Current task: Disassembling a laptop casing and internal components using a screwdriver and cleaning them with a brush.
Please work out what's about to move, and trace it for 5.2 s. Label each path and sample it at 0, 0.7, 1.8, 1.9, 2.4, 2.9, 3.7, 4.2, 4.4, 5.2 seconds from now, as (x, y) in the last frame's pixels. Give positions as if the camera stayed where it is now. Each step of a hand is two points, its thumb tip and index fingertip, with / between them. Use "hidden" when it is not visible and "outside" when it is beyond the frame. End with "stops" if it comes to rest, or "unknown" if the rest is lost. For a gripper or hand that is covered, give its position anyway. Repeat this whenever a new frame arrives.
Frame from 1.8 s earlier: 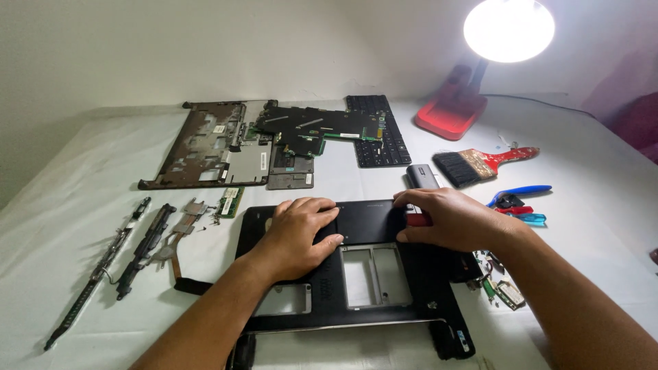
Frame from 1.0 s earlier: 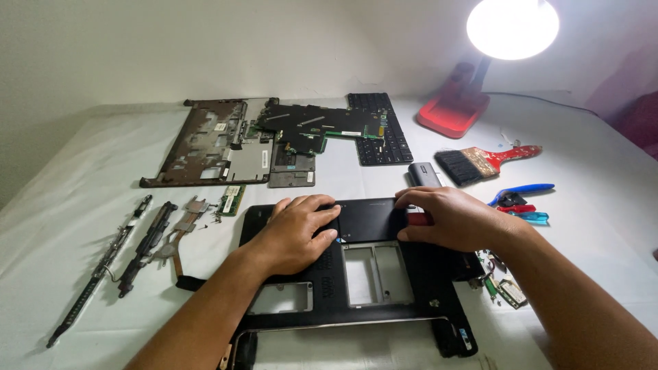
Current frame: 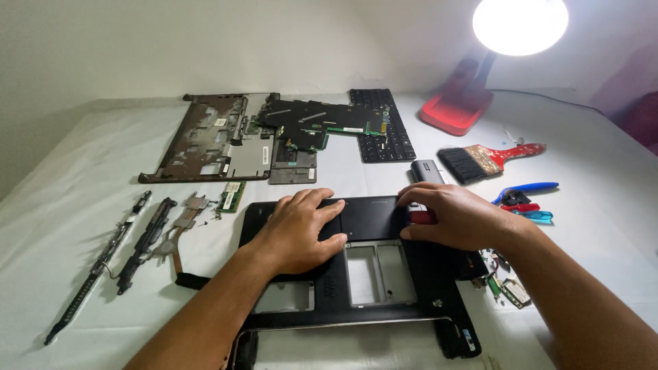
red-handled screwdriver: (419, 217) (372, 186) (356, 191) (357, 192) (346, 194) (347, 208) (347, 198) (348, 197) (346, 195) (360, 192)
left hand: (346, 237)/(342, 206) (342, 234)/(343, 210) (341, 234)/(341, 210) (343, 233)/(341, 210) (343, 234)/(339, 212) (339, 233)/(348, 201) (352, 222)/(355, 217) (347, 240)/(339, 206) (345, 240)/(338, 205) (341, 241)/(337, 202)
right hand: (406, 235)/(403, 209) (364, 182)/(362, 156) (344, 178)/(352, 170) (343, 179)/(353, 172) (327, 198)/(327, 169) (339, 183)/(334, 168) (337, 201)/(331, 179) (330, 197)/(331, 177) (337, 197)/(330, 173) (349, 195)/(349, 171)

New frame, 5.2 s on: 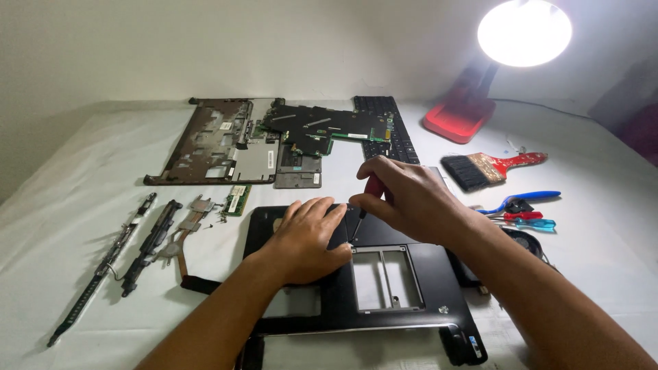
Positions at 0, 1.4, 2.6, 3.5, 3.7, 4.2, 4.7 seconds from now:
red-handled screwdriver: (369, 197) (373, 186) (360, 179) (351, 186) (352, 185) stops
black laptop bottom casing: (353, 272) (359, 287) stops
left hand: (349, 246)/(344, 207) (352, 260)/(345, 216) stops
right hand: (358, 199)/(358, 176) (369, 178)/(370, 162) (359, 185)/(341, 152) (340, 180)/(329, 143) (336, 185)/(332, 143) (349, 179)/(339, 146) (340, 176)/(338, 145)

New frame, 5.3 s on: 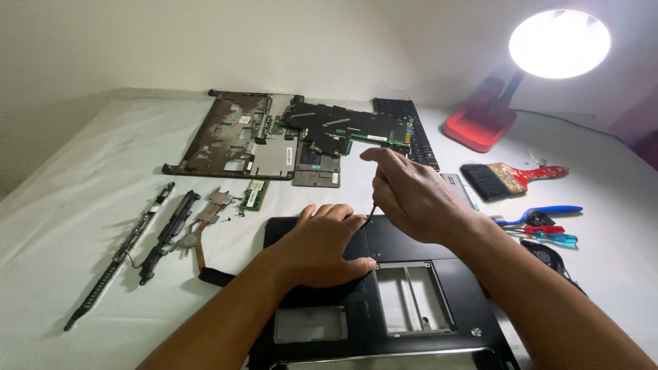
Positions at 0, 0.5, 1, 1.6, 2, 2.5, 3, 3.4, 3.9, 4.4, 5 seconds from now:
red-handled screwdriver: (375, 202) (378, 186) (380, 185) (391, 201) (391, 199) (392, 214) (388, 216) (445, 167) hidden hidden hidden
small rectangular cover panel: (316, 179) (316, 179) (316, 179) (316, 179) (316, 179) (316, 179) (316, 179) (316, 179) (321, 179) (323, 199) (321, 198)
left hand: (370, 265)/(365, 221) (374, 266)/(375, 216) (377, 264)/(381, 224) (365, 266)/(363, 232) (365, 268)/(363, 232) (362, 265)/(360, 231) (362, 265)/(362, 231) (269, 190)/(268, 184) (310, 199)/(311, 181) (314, 208)/(322, 178) (313, 209)/(321, 169)
right hand: (380, 179)/(364, 158) (365, 187)/(366, 167) (372, 186)/(368, 164) (385, 199)/(380, 184) (384, 195)/(378, 179) (384, 225)/(375, 218) (379, 226)/(371, 211) (435, 161)/(429, 129) (433, 165)/(420, 158) (424, 169)/(414, 163) (406, 190)/(398, 186)

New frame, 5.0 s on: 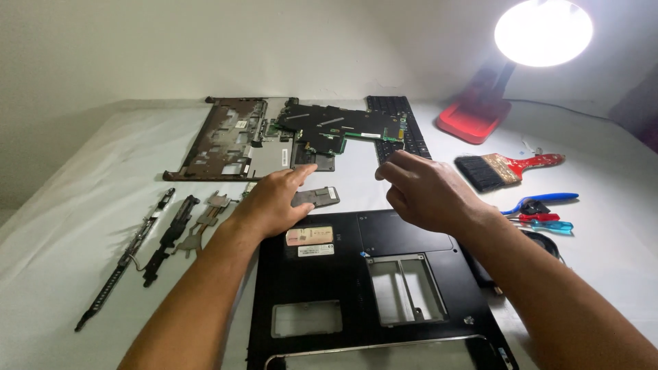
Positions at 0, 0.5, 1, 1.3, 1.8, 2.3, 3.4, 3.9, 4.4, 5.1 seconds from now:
red-handled screwdriver: hidden hidden hidden (390, 191) (383, 204) (354, 273) hidden (331, 253) (318, 255) (284, 287)
small rectangular cover panel: (316, 197) (340, 201) (341, 207) (339, 200) (329, 224) (306, 295) (313, 318) (319, 321) (321, 306) (321, 306)
left hand: (308, 208)/(315, 169) (336, 212)/(331, 153) (320, 215)/(328, 210) (315, 205)/(324, 201) (305, 224)/(312, 222) (279, 291)/(287, 285) (282, 319)/(285, 309) (281, 322)/(299, 310) stops
right hand: (395, 186)/(388, 182) (365, 210)/(360, 194) (364, 203)/(361, 198) (367, 194)/(364, 185) (356, 207)/(351, 201) (329, 295)/(321, 281) (327, 312)/(324, 304) (335, 263)/(309, 244) (320, 259)/(318, 228) (284, 300)/(266, 280)

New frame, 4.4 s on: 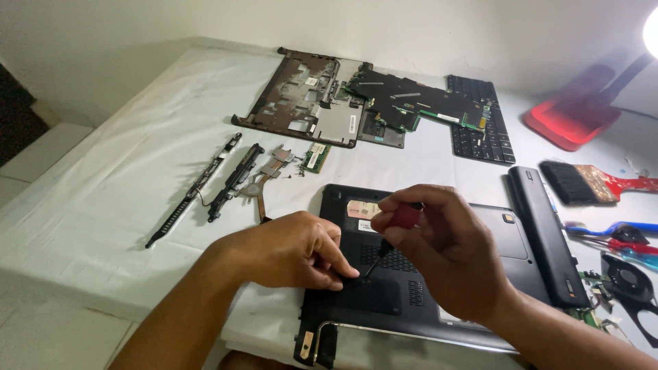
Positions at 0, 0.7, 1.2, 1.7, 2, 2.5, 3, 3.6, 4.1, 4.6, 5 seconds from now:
red-handled screwdriver: (394, 231) (370, 256) (384, 246) (381, 219) (388, 207) (376, 210) (376, 212) (380, 213) (378, 218) (388, 209) (508, 190)
black laptop bottom casing: (428, 275) (428, 275) (425, 279) (428, 258) stops
left hand: (339, 291)/(356, 279) (336, 289)/(353, 279) (349, 280)/(339, 266) (361, 300)/(343, 254) (359, 297)/(347, 247) (374, 239)/(373, 234) (375, 248)/(389, 231) (373, 241)/(362, 240) (372, 244)/(382, 240) (327, 171)/(335, 162) (328, 167)/(328, 166)
right hand: (395, 236)/(400, 203) (369, 271)/(352, 245) (356, 248)/(345, 219) (364, 216)/(362, 188) (356, 213)/(375, 187) (387, 209)/(369, 172) (365, 212)/(365, 184) (389, 226)/(379, 182) (361, 226)/(371, 203) (372, 212)/(369, 184) (490, 183)/(497, 157)

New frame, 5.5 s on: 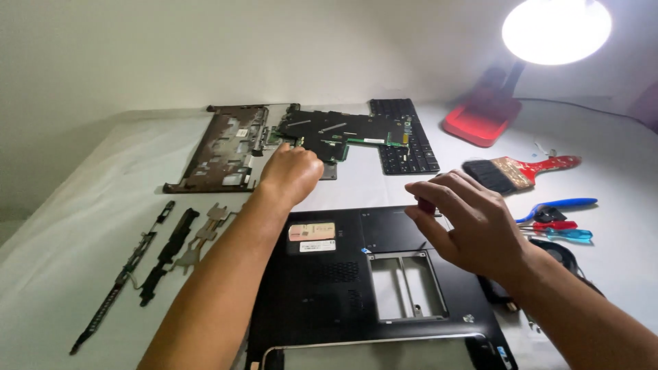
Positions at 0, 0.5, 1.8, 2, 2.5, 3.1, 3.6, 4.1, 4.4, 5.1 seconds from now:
red-handled screwdriver: (427, 208) (434, 204) hidden hidden (452, 205) (453, 226) (450, 227) (451, 233) hidden hidden
large square cover panel: (323, 170) (324, 168) (366, 222) (383, 234) (400, 238) (409, 275) (410, 277) (412, 281) (412, 287) (413, 296)
left hand: (293, 171)/(302, 188) (312, 172)/(310, 189) (342, 214)/(349, 210) (359, 227)/(369, 219) (352, 222)/(363, 206) (368, 250)/(377, 238) (368, 250)/(377, 237) (374, 253)/(383, 240) (374, 265)/(382, 254) (370, 280)/(375, 263)
right hand: (407, 211)/(409, 192) (416, 203)/(415, 190) (419, 210)/(408, 192) (402, 229)/(394, 202) (422, 214)/(414, 193) (436, 244)/(431, 240) (436, 246)/(432, 241) (439, 252)/(438, 245) (436, 261)/(439, 253) (427, 260)/(430, 249)

